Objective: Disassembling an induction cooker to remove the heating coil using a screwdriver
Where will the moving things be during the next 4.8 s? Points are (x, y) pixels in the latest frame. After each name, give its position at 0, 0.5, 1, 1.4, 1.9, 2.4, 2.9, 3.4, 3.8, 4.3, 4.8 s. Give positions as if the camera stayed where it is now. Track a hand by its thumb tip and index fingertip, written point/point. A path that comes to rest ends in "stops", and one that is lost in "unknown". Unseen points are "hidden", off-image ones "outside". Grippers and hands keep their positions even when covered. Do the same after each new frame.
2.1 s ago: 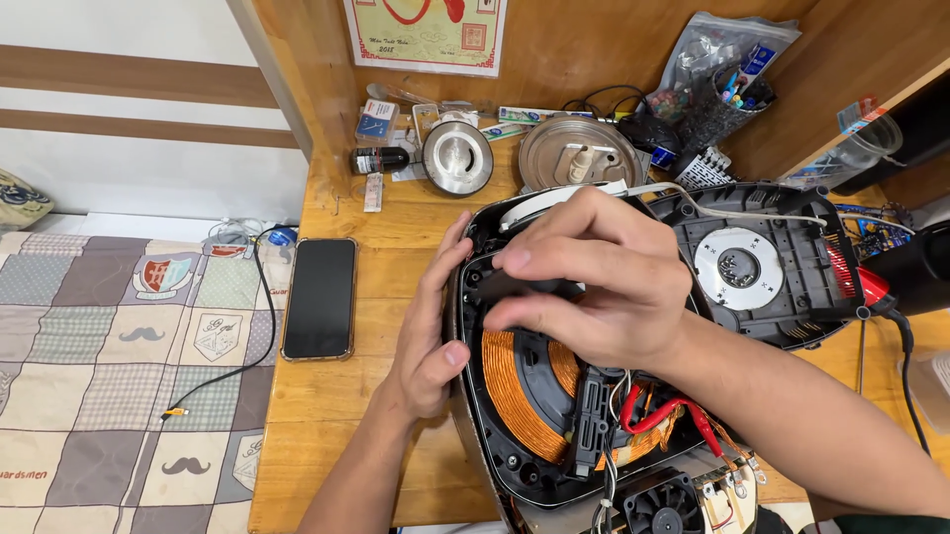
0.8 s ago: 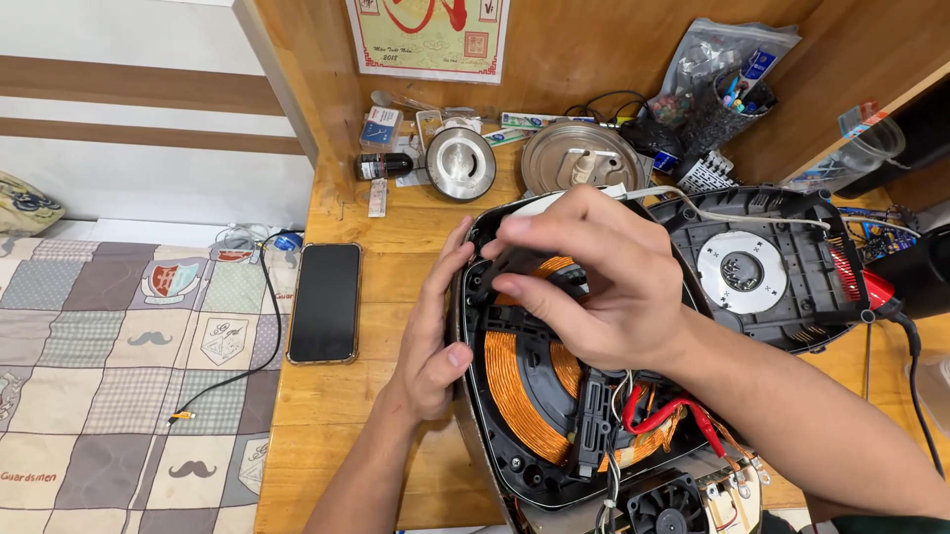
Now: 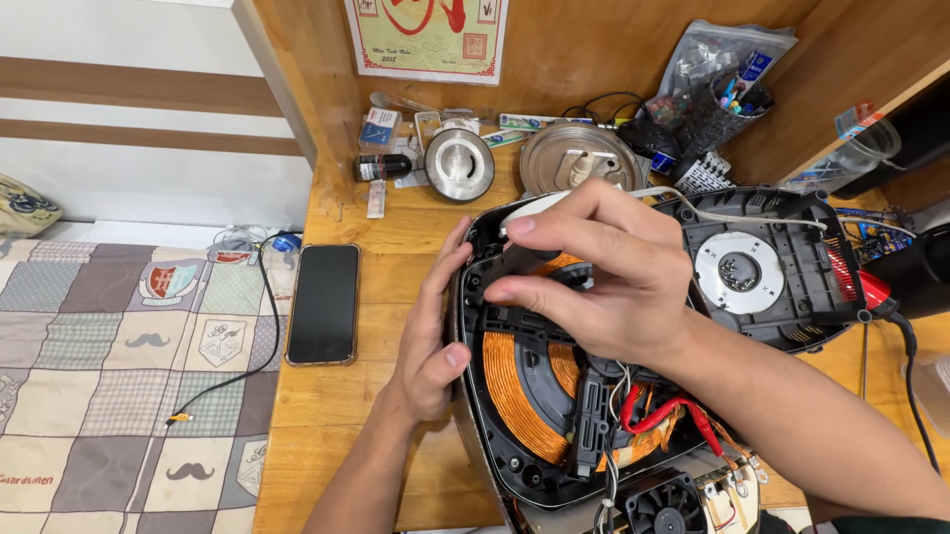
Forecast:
black-handled screwdriver: (515, 261) (512, 262) (511, 253) (512, 252) (505, 248) (508, 246) (509, 254) (517, 243) (526, 238) (520, 246) (505, 240)
right hand: (489, 296)/(518, 229) (494, 284)/(514, 232) (514, 269)/(512, 206) (505, 265)/(515, 211) (523, 262)/(512, 197) (530, 260)/(516, 192) (531, 263)/(515, 202) (504, 262)/(519, 190) (503, 254)/(519, 196) (500, 275)/(520, 201) (515, 251)/(507, 181)

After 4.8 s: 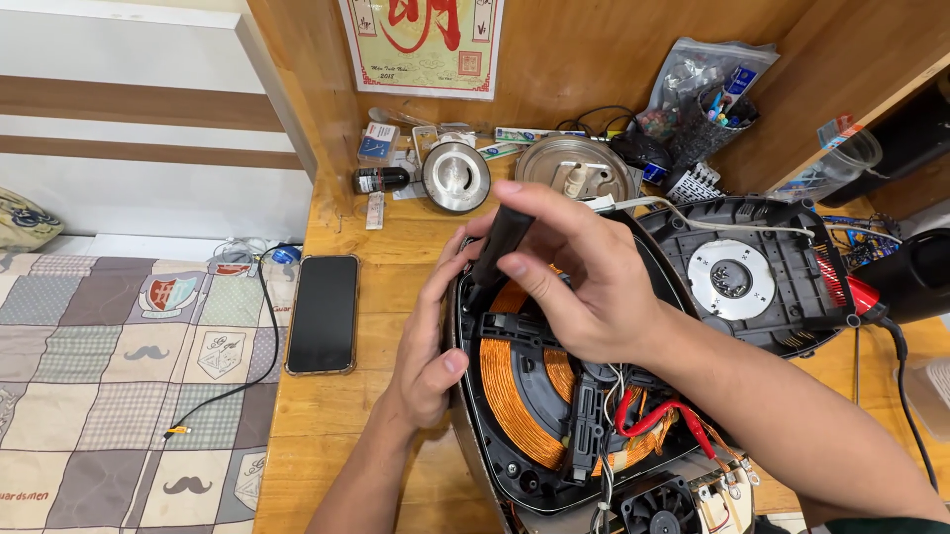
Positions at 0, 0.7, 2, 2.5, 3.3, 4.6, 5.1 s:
black-handled screwdriver: (499, 248) (505, 237) (526, 227) (559, 224) (627, 199) stops
left hand: (461, 352)/(472, 254) (462, 351)/(467, 254) (465, 352)/(469, 254) (456, 287)/(463, 266) (471, 255)/(484, 262) (466, 283)/(481, 273) (478, 285)/(483, 259)
right hand: (509, 259)/(500, 192) (525, 244)/(519, 178) (537, 226)/(542, 156) (576, 229)/(607, 159) (649, 193)/(698, 131) stops

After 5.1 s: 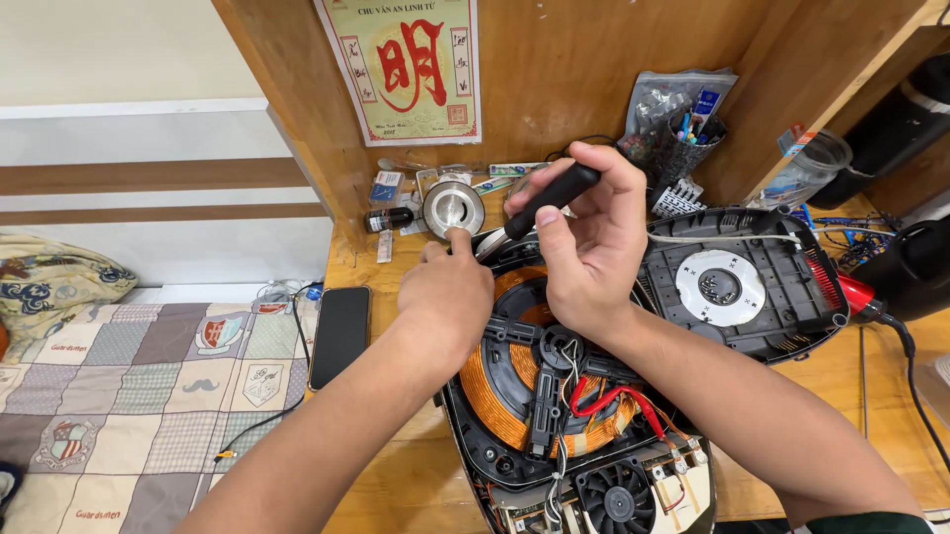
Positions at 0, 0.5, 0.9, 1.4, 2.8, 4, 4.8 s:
left hand: (462, 299)/(469, 277) (462, 288)/(472, 288) (448, 302)/(468, 272) (453, 284)/(466, 279) (454, 277)/(463, 283) (459, 282)/(473, 275) (440, 297)/(465, 287)

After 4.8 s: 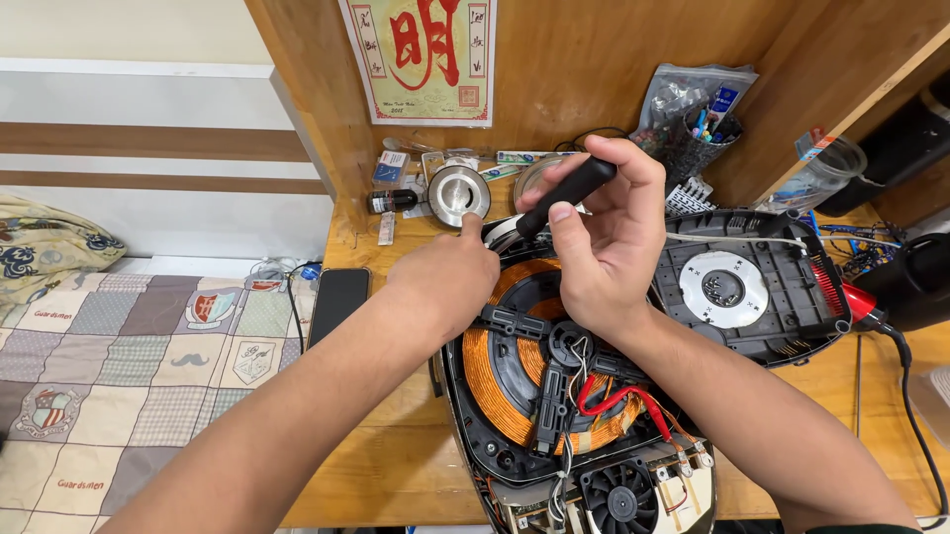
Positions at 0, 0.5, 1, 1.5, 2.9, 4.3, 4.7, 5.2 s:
left hand: (448, 288)/(473, 278) (436, 291)/(470, 277) (462, 296)/(481, 272) (453, 303)/(476, 275) (442, 325)/(476, 277) (454, 298)/(453, 288) (439, 296)/(437, 302) (458, 301)/(461, 266)

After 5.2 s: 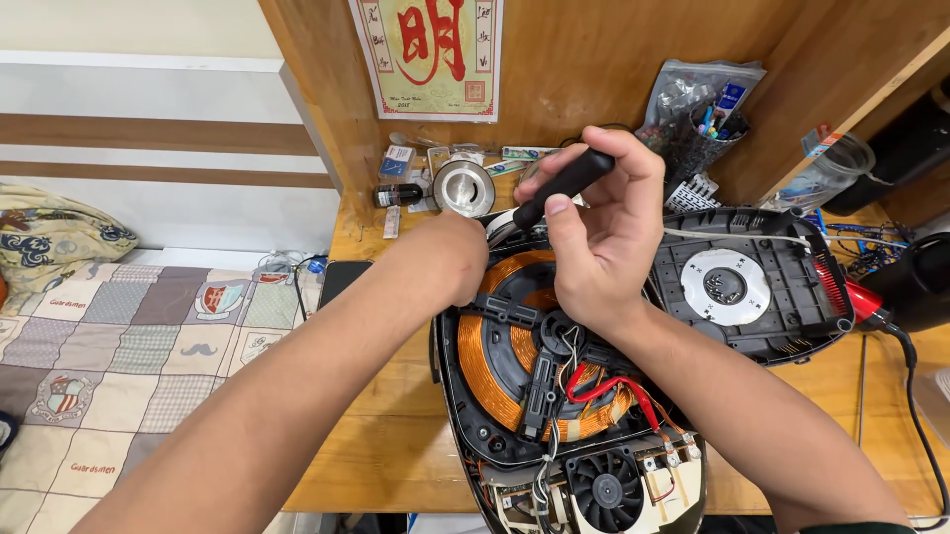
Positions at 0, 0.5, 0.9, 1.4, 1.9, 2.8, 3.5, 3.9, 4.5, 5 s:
black-handled screwdriver: (545, 199) (555, 193) (556, 192) (549, 177) (565, 152) (631, 311) (743, 278) (716, 321) (521, 391) (522, 391)
opened induction cooker with copper coil: (558, 359) (552, 363) (548, 360) (546, 346) (545, 341) (542, 331) stops
left hand: (459, 295)/(463, 261) (463, 285)/(476, 264) (435, 294)/(466, 258) (443, 258)/(466, 245) (422, 271)/(447, 254) (547, 300)/(562, 302) (474, 377)/(459, 381) (453, 387)/(455, 407) (438, 399)/(475, 392) (463, 397)/(482, 422)
right hand: (557, 193)/(587, 141) (570, 185)/(601, 139) (566, 187)/(599, 139) (562, 169)/(594, 121) (580, 141)/(617, 91) (579, 327)/(580, 312) (731, 292)/(749, 288) (705, 434)/(673, 307) (504, 416)/(506, 379) (509, 416)/(508, 379)

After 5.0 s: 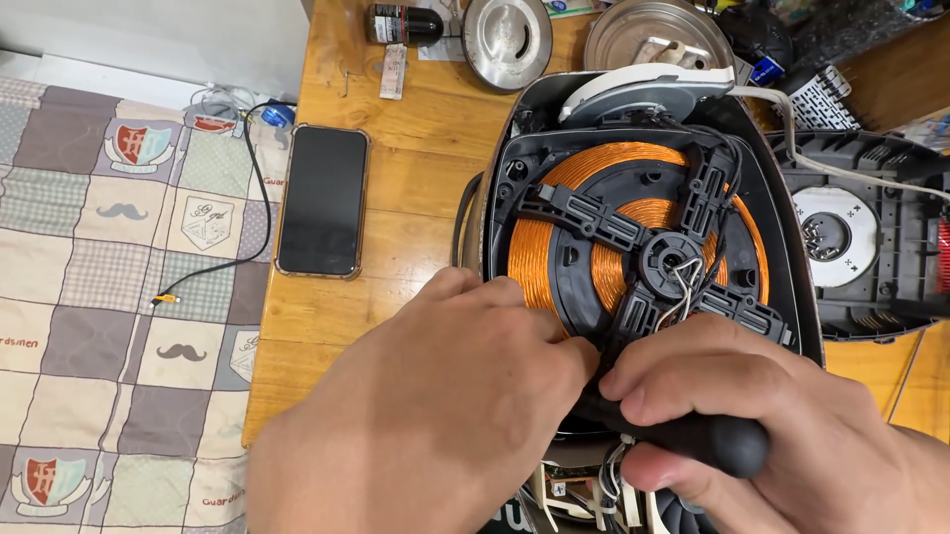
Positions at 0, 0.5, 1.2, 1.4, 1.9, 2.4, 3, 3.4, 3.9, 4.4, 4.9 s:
black-handled screwdriver: (668, 430) (642, 418) (628, 418) (624, 418) (624, 414) (634, 398) (635, 409) (635, 416) (584, 380) (604, 466) (634, 434)
left hand: (534, 387)/(551, 414) (521, 391)/(531, 409) (471, 372)/(490, 428) (494, 374)/(524, 390) (480, 362)/(527, 377) (496, 355)/(526, 376) (516, 378)/(526, 400) (500, 389)/(510, 404) (496, 387)/(515, 391) (467, 353)/(500, 362) (469, 348)/(508, 365)
right hand: (642, 466)/(638, 400) (599, 479)/(599, 427) (675, 496)/(565, 459) (598, 505)/(585, 467) (641, 473)/(624, 467) (672, 424)/(638, 451) (641, 444)/(585, 419) (642, 410)/(585, 402) (644, 421)/(592, 402) outside/(812, 485) (624, 518)/(638, 464)

